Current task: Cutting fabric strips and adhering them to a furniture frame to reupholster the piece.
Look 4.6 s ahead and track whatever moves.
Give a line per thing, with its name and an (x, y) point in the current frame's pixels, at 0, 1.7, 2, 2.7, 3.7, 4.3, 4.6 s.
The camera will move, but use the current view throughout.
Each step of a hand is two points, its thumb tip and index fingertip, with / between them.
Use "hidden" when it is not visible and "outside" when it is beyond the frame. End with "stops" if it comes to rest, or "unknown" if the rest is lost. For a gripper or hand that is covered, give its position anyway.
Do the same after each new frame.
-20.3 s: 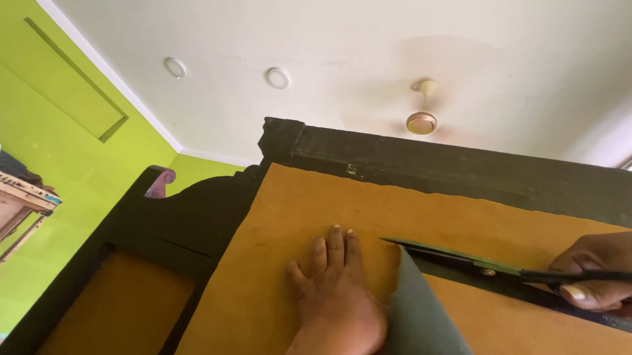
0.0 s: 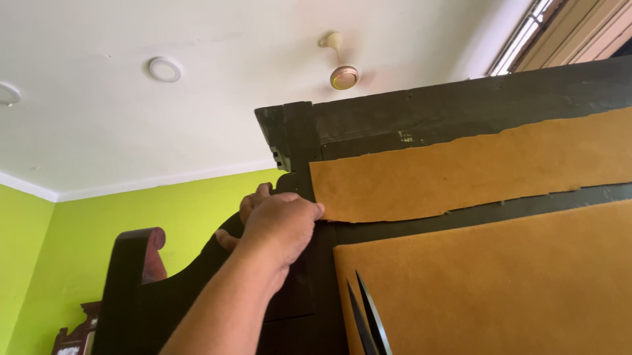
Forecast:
mustard-tan fabric piece: (474, 173) (485, 187) (465, 197) (475, 189) (417, 183) (404, 191) (412, 191)
left hand: (318, 206)/(315, 206) (349, 228)/(327, 241) (353, 233)/(326, 243) (358, 224)/(327, 231) (335, 220)/(320, 198) (341, 227)/(321, 197) (343, 231)/(324, 195)

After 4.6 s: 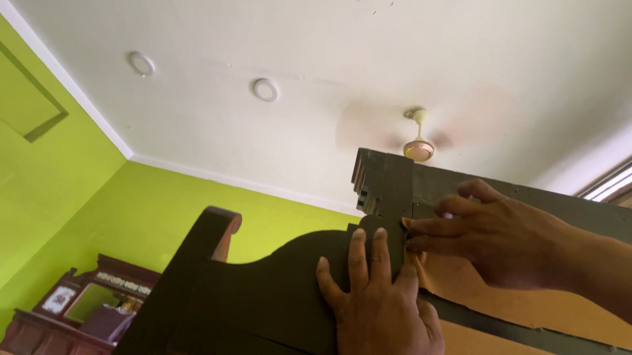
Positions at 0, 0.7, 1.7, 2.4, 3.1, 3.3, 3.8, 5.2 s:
mustard-tan fabric piece: (523, 304) (623, 305) outside outside outside outside outside outside
left hand: (421, 308)/(409, 256) (472, 282)/(465, 248) (479, 273)/(462, 263) (470, 272)/(460, 250) (461, 278)/(451, 243) (458, 279)/(451, 239) (442, 270)/(435, 243) (420, 251)/(419, 226)
right hand: (473, 249)/(410, 243) (496, 291)/(480, 260) (502, 287)/(498, 257) (508, 287)/(506, 252) (507, 302)/(506, 258) (500, 304)/(495, 258) (467, 285)/(454, 242) (466, 299)/(443, 239)

